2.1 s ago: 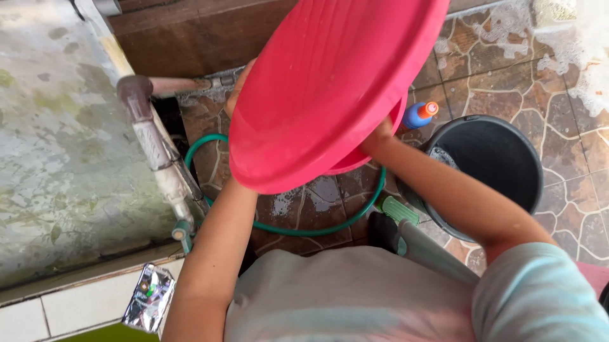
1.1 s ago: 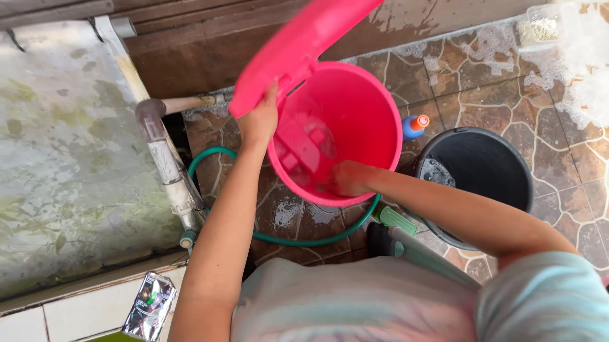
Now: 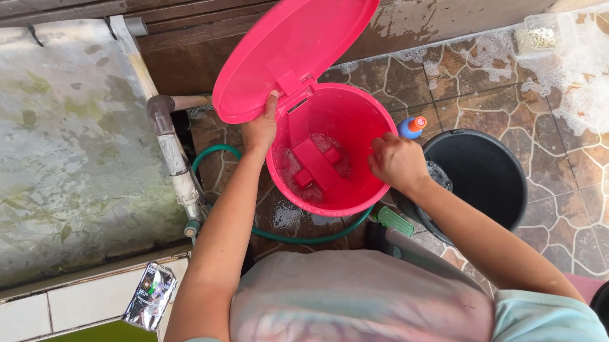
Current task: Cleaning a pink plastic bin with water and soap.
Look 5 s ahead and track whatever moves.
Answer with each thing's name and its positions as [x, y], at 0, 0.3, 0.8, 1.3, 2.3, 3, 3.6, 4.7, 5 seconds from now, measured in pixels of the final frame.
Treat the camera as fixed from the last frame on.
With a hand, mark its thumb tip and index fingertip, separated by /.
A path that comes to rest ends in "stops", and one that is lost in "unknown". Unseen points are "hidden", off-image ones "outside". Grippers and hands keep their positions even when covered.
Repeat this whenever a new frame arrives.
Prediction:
pink plastic pedal bin with lid: [322, 133] [321, 134] [323, 134] [315, 133] [285, 83] stops
grey cleaning cloth: [378, 157] [359, 123] [388, 148] [454, 165] [433, 182] stops
green garden hose: [295, 240] [295, 240] [295, 240] [295, 240] [295, 240] [297, 233] [333, 239] [342, 270] [339, 267]
small green tap handle: [192, 228] [192, 228] hidden hidden hidden hidden hidden [103, 41] [73, 3]
left hand: [275, 93]/[269, 93] [275, 94]/[271, 92] [276, 97]/[270, 95] [299, 136]/[288, 124] [262, 199]/[263, 186] [259, 158]/[253, 153] [233, 121]/[238, 110] [148, 39]/[105, 7] [129, 3]/outside
right hand: [372, 152]/[376, 147] [359, 131]/[363, 123] [388, 148]/[389, 137] [457, 149]/[454, 146] [375, 160]/[374, 160] [352, 161]/[362, 153] [415, 117]/[418, 104] [328, 158]/[341, 142] [299, 158]/[306, 142]

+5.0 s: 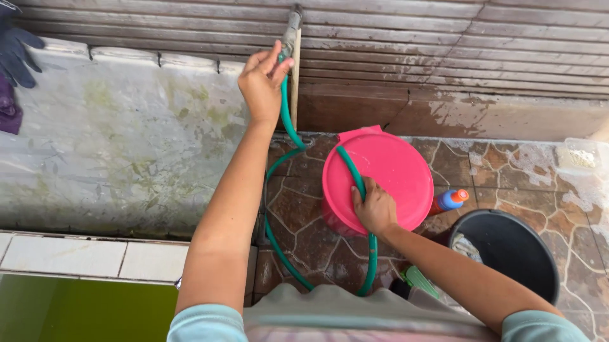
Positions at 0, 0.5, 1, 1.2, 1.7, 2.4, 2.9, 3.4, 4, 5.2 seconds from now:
pink plastic pedal bin with lid: [376, 182] [376, 182] [376, 182] [376, 182] [376, 182] [376, 182] [376, 182] [376, 182] [376, 182] [363, 119]
green garden hose: [366, 285] [308, 263] [298, 243] [310, 250] [330, 250] [357, 247] [375, 234] [372, 236] [361, 265] [396, 218]
small green tap handle: [284, 54] [269, 55] [275, 54] [281, 52] [267, 163] stops
left hand: [293, 61]/[280, 42] [272, 68]/[268, 39] [286, 65]/[280, 39] [295, 57]/[282, 43] [317, 88]/[324, 71] [371, 128]/[361, 101] [383, 125]/[375, 100] [385, 155]/[391, 149] [381, 208]/[377, 228] [363, 161]/[382, 132]
right hand: [355, 187]/[363, 177] [325, 127]/[330, 116] [351, 131]/[363, 115] [366, 143]/[374, 134] [380, 160]/[391, 132] [365, 185]/[369, 157] [379, 177]/[380, 165] [396, 164]/[401, 157] [387, 118]/[378, 131] [419, 160]/[412, 149]

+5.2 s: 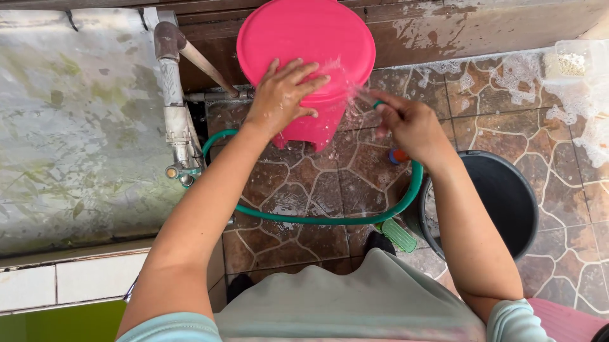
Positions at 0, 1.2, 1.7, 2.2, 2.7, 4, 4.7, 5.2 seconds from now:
pink plastic pedal bin with lid: [306, 66] [298, 88] [297, 106] [297, 106] [297, 106] [303, 87] [302, 100] [306, 103]
green garden hose: [343, 221] [327, 232] [313, 256] [318, 265] [320, 260] [333, 248] [338, 250] [331, 251]
small green tap handle: [179, 172] [179, 172] [178, 160] [176, 149] [169, 141] [168, 176] stops
left hand: [316, 120]/[331, 81] [298, 147]/[307, 98] [211, 138]/[160, 124] [210, 153]/[172, 134] [194, 143]/[166, 131] [311, 108]/[315, 99] [295, 84]/[303, 69] [310, 79]/[316, 61]
right hand: [377, 113]/[368, 99] [323, 128]/[327, 121] [301, 134]/[309, 131] [318, 135]/[327, 132] [324, 130]/[333, 128] [347, 138]/[349, 139] [366, 124]/[370, 125] [336, 140]/[340, 138]

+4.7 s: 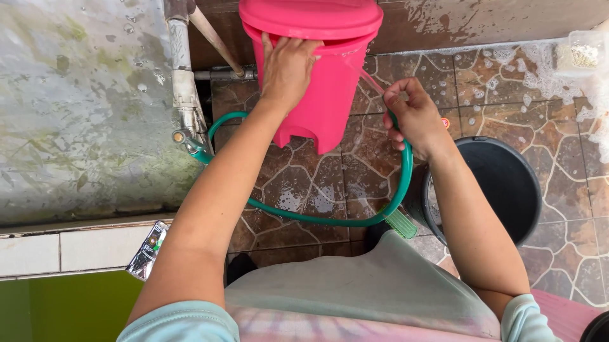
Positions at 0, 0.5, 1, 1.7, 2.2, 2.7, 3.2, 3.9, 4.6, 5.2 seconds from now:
pink plastic pedal bin with lid: [319, 71] [323, 74] [324, 74] [327, 59] [343, 55] [351, 70] [331, 61] [304, 79] [352, 88] [321, 99]
green garden hose: [347, 223] [341, 223] [340, 224] [340, 211] [342, 204] [341, 201] [343, 207] [334, 222] [337, 225] [343, 224]
left hand: [312, 54]/[321, 39] [328, 49]/[336, 30] [334, 56]/[329, 2] [327, 43]/[347, 22] outside [301, 2]/outside [307, 18]/outside [266, 106]/[279, 95] [339, 82]/[317, 33] [303, 72]/[298, 31]
right hand: [384, 97]/[387, 98] [352, 112]/[356, 111] [357, 118]/[361, 117] [363, 96]/[367, 95] [368, 80]/[374, 78] [390, 60]/[396, 61] [375, 71]/[381, 69] [367, 79]/[361, 89] [311, 115]/[313, 106] [323, 113]/[326, 108]

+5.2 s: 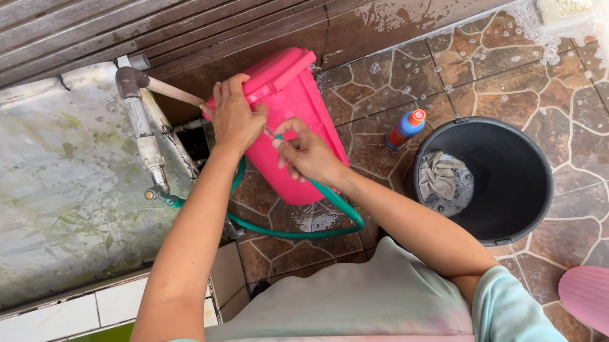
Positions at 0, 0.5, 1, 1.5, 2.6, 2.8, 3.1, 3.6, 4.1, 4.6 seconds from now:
pink plastic pedal bin with lid: [284, 123] [281, 129] [278, 127] [278, 127] [277, 119] [276, 125] [278, 122] [277, 102] [261, 94] [259, 101]
green garden hose: [324, 234] [324, 236] [324, 240] [322, 240] [319, 229] [320, 232] [323, 230] [322, 229] [318, 228] [292, 235]
left hand: [262, 104]/[248, 71] [277, 100]/[276, 69] [273, 91]/[256, 70] [273, 91]/[268, 71] [261, 153]/[257, 140] [268, 164]/[251, 155] [244, 162]/[232, 137] [298, 125]/[284, 85] [296, 126]/[294, 90] [226, 87]/[203, 57]
right hand: [280, 138]/[284, 131] [298, 125]/[303, 122] [316, 118]/[321, 119] [335, 108]/[339, 112] [305, 150]/[312, 150] [307, 151]/[313, 150] [308, 157]/[315, 154] [325, 138]/[326, 134] [330, 141]/[327, 134] [280, 109]/[279, 103]

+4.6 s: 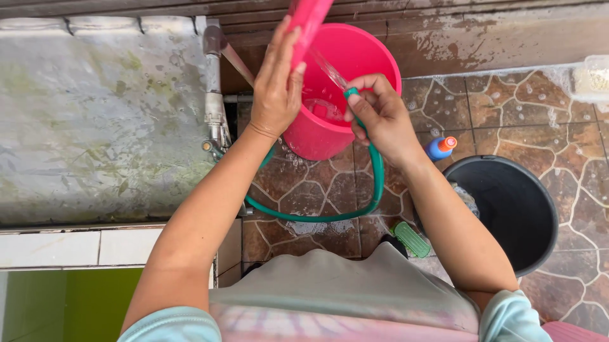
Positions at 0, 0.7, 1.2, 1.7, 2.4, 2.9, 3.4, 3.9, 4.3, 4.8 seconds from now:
pink plastic pedal bin with lid: [333, 85] [315, 74] [323, 72] [322, 73] [318, 79] [315, 72] [319, 71] stops
green garden hose: [328, 219] [313, 201] [317, 203] [324, 209] [329, 210] [325, 200] [326, 193] [323, 193] [331, 192] [332, 191]
left hand: [306, 65]/[300, 31] [250, 20]/outside [250, 1]/outside outside [235, 17]/[235, 9] [254, 29]/[238, 4] [282, 65]/[279, 41] [292, 56]/[292, 51] [273, 69]/[273, 41] [274, 66]/[269, 31]
right hand: [351, 98]/[351, 92] [314, 20]/[318, 20] [322, 45]/[327, 44] [335, 59]/[340, 59] [334, 72]/[339, 73] [314, 62]/[319, 63] [311, 71]/[316, 72] [314, 61]/[318, 63] [323, 84]/[325, 86] [332, 83]/[339, 84]

